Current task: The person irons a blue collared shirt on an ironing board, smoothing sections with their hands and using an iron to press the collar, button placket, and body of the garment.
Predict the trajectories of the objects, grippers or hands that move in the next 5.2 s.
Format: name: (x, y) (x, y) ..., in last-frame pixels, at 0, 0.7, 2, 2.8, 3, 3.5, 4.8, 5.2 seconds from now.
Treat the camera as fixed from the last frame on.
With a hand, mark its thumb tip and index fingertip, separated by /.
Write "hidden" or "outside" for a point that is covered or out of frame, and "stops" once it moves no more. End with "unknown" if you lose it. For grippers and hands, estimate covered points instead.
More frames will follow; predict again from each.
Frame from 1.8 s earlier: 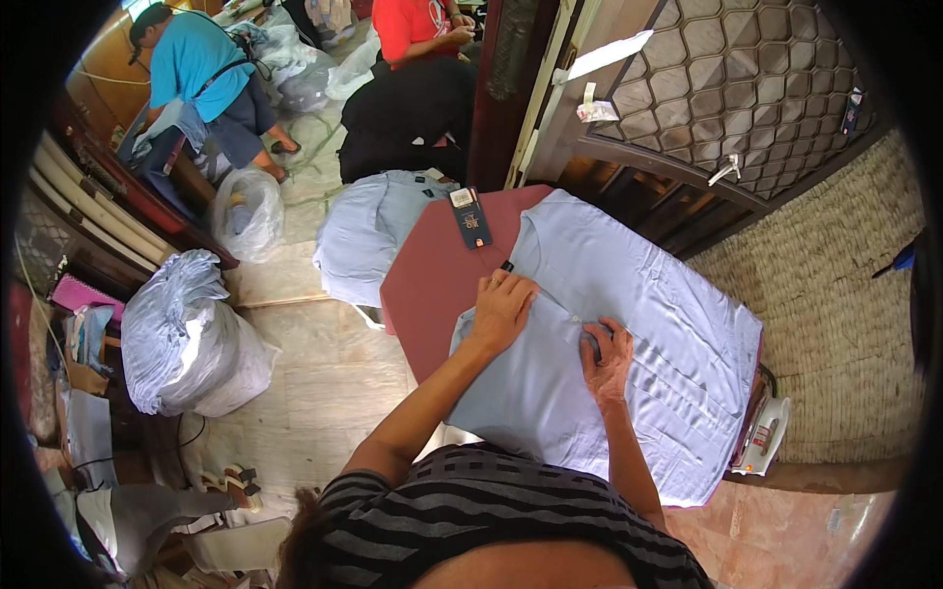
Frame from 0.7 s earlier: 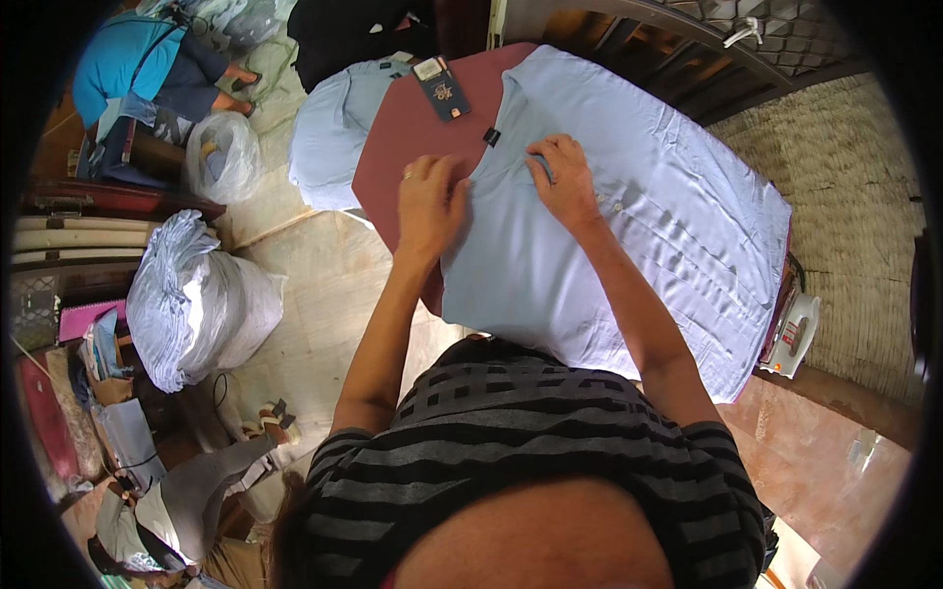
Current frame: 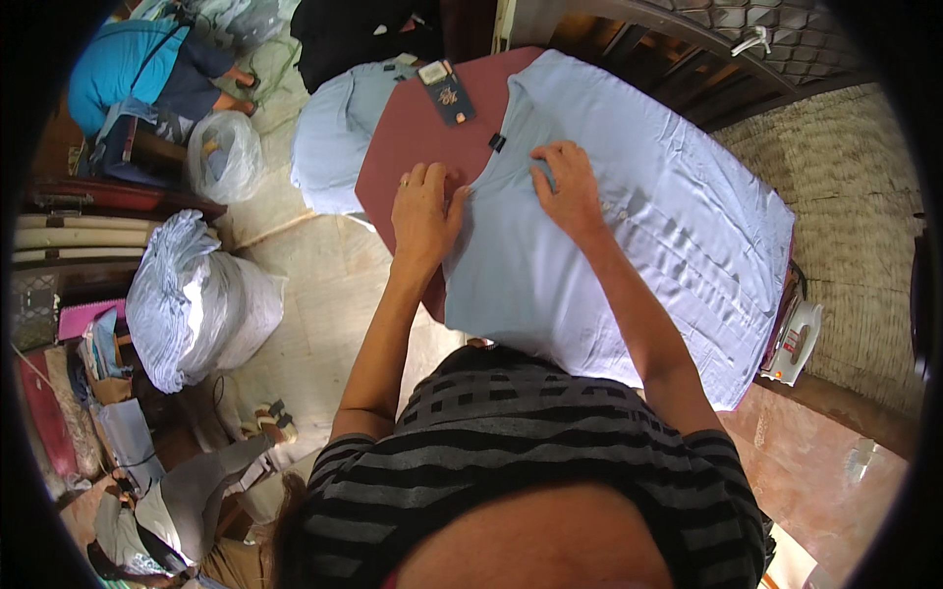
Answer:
light blue buttoned shirt: (611, 236) (617, 212) (619, 221) (616, 226) (612, 218) (610, 236) (640, 246) (640, 246)
left hand: (464, 186)/(451, 179) (517, 76)/(503, 68) (498, 238)/(488, 196) (494, 233)/(486, 192) (481, 222)/(474, 187) (442, 202)/(429, 207) (568, 188)/(567, 145) (551, 181)/(549, 142)
right hand: (537, 170)/(537, 155) (531, 171)/(532, 154) (538, 169)/(538, 154) (537, 167)/(537, 154) (533, 161)/(534, 147) (532, 165)/(532, 149) (784, 296)/(807, 292) (801, 324)/(810, 322)

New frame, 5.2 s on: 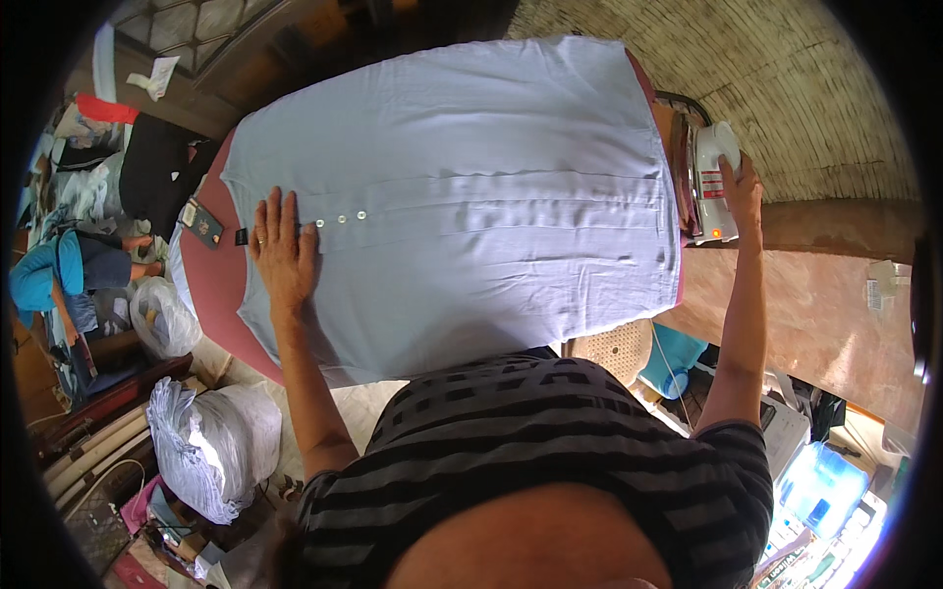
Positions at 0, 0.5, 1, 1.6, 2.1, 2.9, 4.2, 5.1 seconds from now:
light blue buttoned shirt: (449, 206) (449, 206) (397, 216) (384, 213) (378, 214) (328, 231) (353, 240) (375, 230)
white clothes iron: (713, 183) (716, 183) (316, 120) (207, 156) (206, 157) (201, 185) (226, 219) (241, 201)
left hand: (310, 224)/(290, 192) (309, 224)/(290, 194) (240, 174)/(230, 165) (234, 178)/(229, 175) (233, 177)/(229, 176) (187, 223)/(188, 218) (259, 295)/(250, 302) (276, 230)/(267, 232)
right hand: (723, 157)/(735, 147) (719, 147)/(725, 160) (357, 79)/(381, 66) (221, 133)/(246, 110) (219, 131)/(243, 109) (217, 160)/(236, 135) (251, 180)/(269, 153) (275, 153)/(286, 132)

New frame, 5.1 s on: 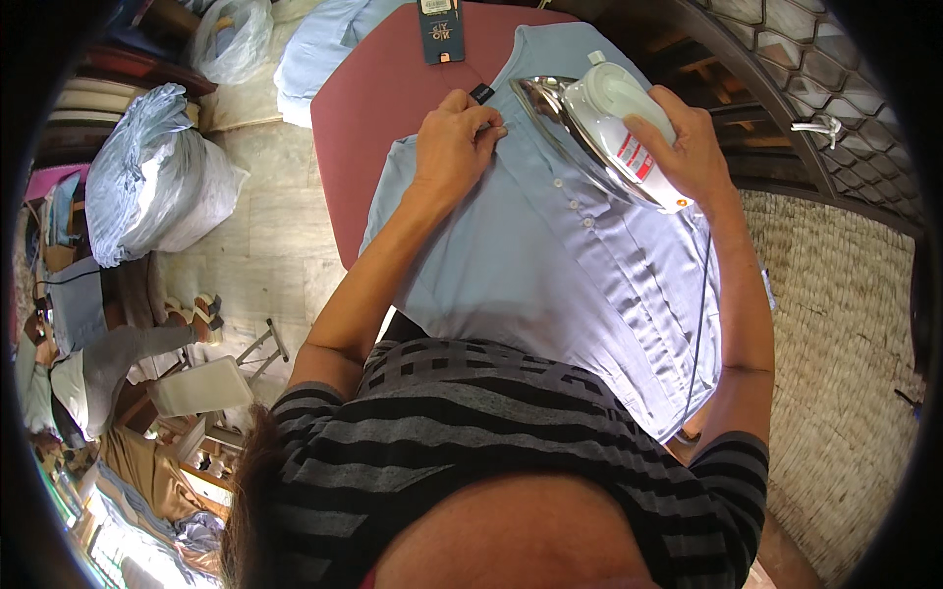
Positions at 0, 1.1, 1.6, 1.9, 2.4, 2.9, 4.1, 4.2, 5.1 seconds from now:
light blue buttoned shirt: (575, 243) (562, 225) (553, 249) (542, 273) (543, 275) (546, 261) (590, 251) (585, 246) (569, 230)
white clothes iron: (607, 135) (534, 132) (445, 149) (421, 187) (395, 216) (519, 323) (531, 334) (524, 329) (499, 183)
left hand: (500, 130)/(492, 120) (395, 132)/(386, 134) (378, 224)/(369, 228) (374, 220)/(363, 241) (381, 246)/(362, 249) (400, 238)/(393, 220) (510, 130)/(519, 115) (511, 132)/(528, 119) (490, 102)/(497, 94)
right hand: (625, 121)/(639, 116) (556, 137)/(578, 111) (444, 139)/(474, 121) (414, 177)/(455, 164) (392, 217)/(436, 207) (528, 313)/(548, 319) (540, 343)/(550, 336) (538, 338)/(547, 333) (515, 187)/(519, 192)

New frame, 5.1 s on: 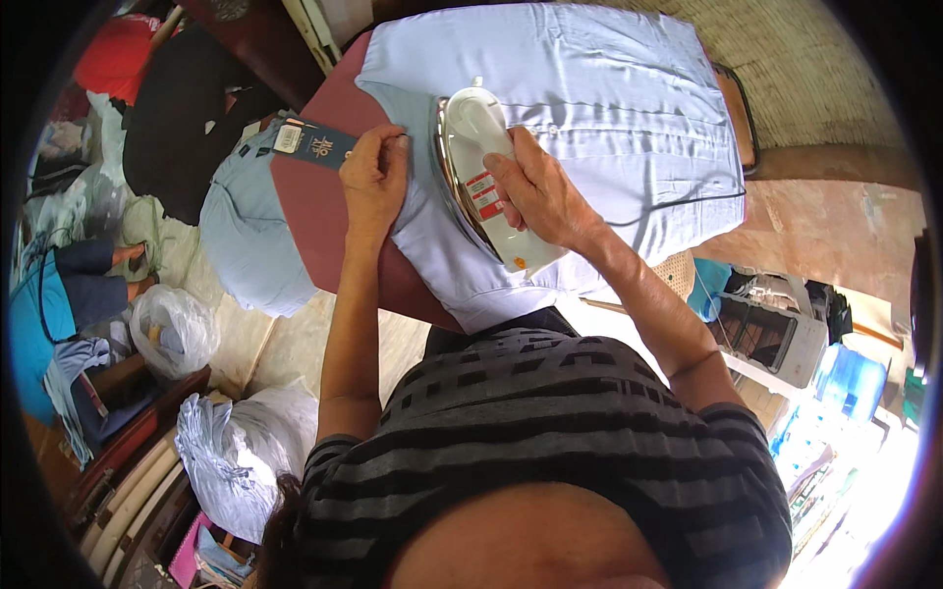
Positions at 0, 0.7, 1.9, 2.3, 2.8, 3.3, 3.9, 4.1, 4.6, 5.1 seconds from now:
light blue buttoned shirt: (545, 147) (565, 155) (564, 156) (565, 156) (575, 158) (595, 145) (583, 149) (583, 145) (581, 151) (606, 157)
white clothes iron: (483, 177) (629, 172) (604, 95) (575, 92) (559, 84) (687, 119) (677, 148) (695, 192) (699, 145) (689, 149)
left hand: (402, 143)/(398, 134) (532, 153)/(513, 114) (488, 116)/(492, 107) (473, 107)/(478, 100) (465, 103)/(468, 96) (566, 126)/(563, 106) (590, 157)/(591, 149) (617, 151)/(619, 137) (606, 172)/(629, 157) (611, 152)/(614, 138)
right hand: (496, 167)/(498, 166) (644, 163)/(639, 149) (627, 96)/(626, 80) (584, 82)/(582, 65) (571, 78)/(562, 61) (697, 100)/(689, 88) (692, 148)/(689, 128) (711, 191)/(710, 182) (714, 139)/(711, 134) (702, 149)/(696, 138)

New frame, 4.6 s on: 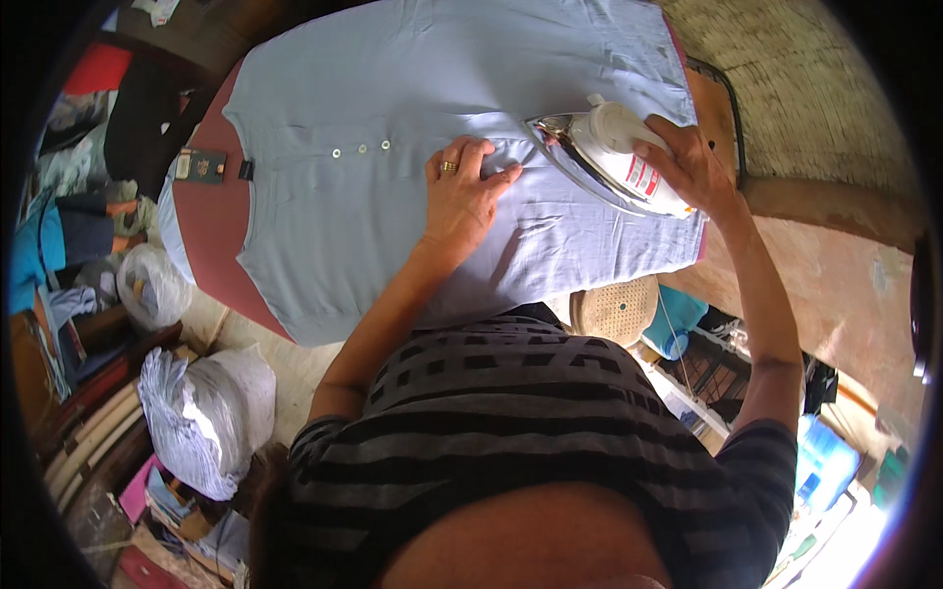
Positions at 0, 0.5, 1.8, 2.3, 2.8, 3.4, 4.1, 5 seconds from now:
light blue buttoned shirt: (457, 162) (473, 171) (449, 163) (449, 169) (472, 162) (520, 152) (469, 164) (373, 203)
white clothes iron: (616, 156) (598, 163) (552, 132) (547, 125) (671, 186) (752, 179) (734, 146) (730, 165)
left hand: (489, 187)/(518, 169) (482, 164)/(484, 147) (435, 105)/(434, 100) (439, 104)/(430, 97) (433, 119)/(432, 100) (473, 268)/(468, 257) (453, 303)/(433, 303) (328, 475)/(291, 439)
right hand: (635, 149)/(643, 142) (613, 162)/(616, 147) (569, 127)/(577, 119) (561, 119)/(573, 113) (689, 154)/(688, 165) (766, 150)/(759, 156) (747, 113)/(746, 114) (405, 54)/(425, 10)

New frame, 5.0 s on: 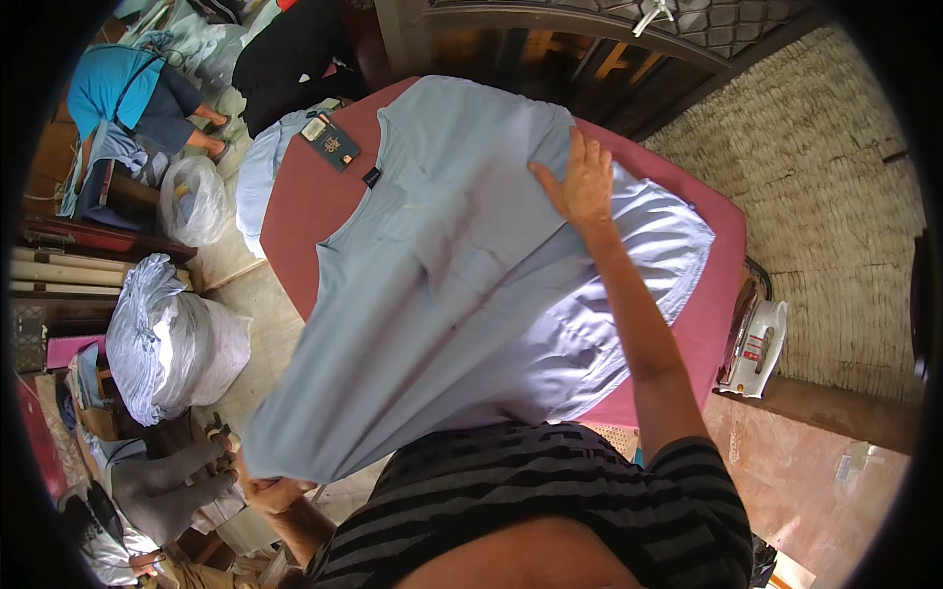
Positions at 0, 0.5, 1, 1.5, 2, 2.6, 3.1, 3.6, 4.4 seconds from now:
light blue buttoned shirt: (471, 272) (450, 417) (617, 537) (598, 567) (589, 554) (610, 566) (670, 496) (585, 448) (596, 440)
left hand: (304, 474)/(283, 423) (162, 490)/(144, 448) (325, 388)/(329, 352) (565, 454)/(580, 441) (601, 417)/(610, 407) (652, 460)/(659, 453) (683, 385)/(688, 385) (523, 384)/(525, 383) (543, 478)/(569, 470)
right hand: (540, 160)/(573, 131) (631, 230)/(626, 226) (772, 533)/(772, 524) outside outside outside (673, 565)/(681, 559) (578, 526)/(582, 521) (621, 444)/(629, 439)

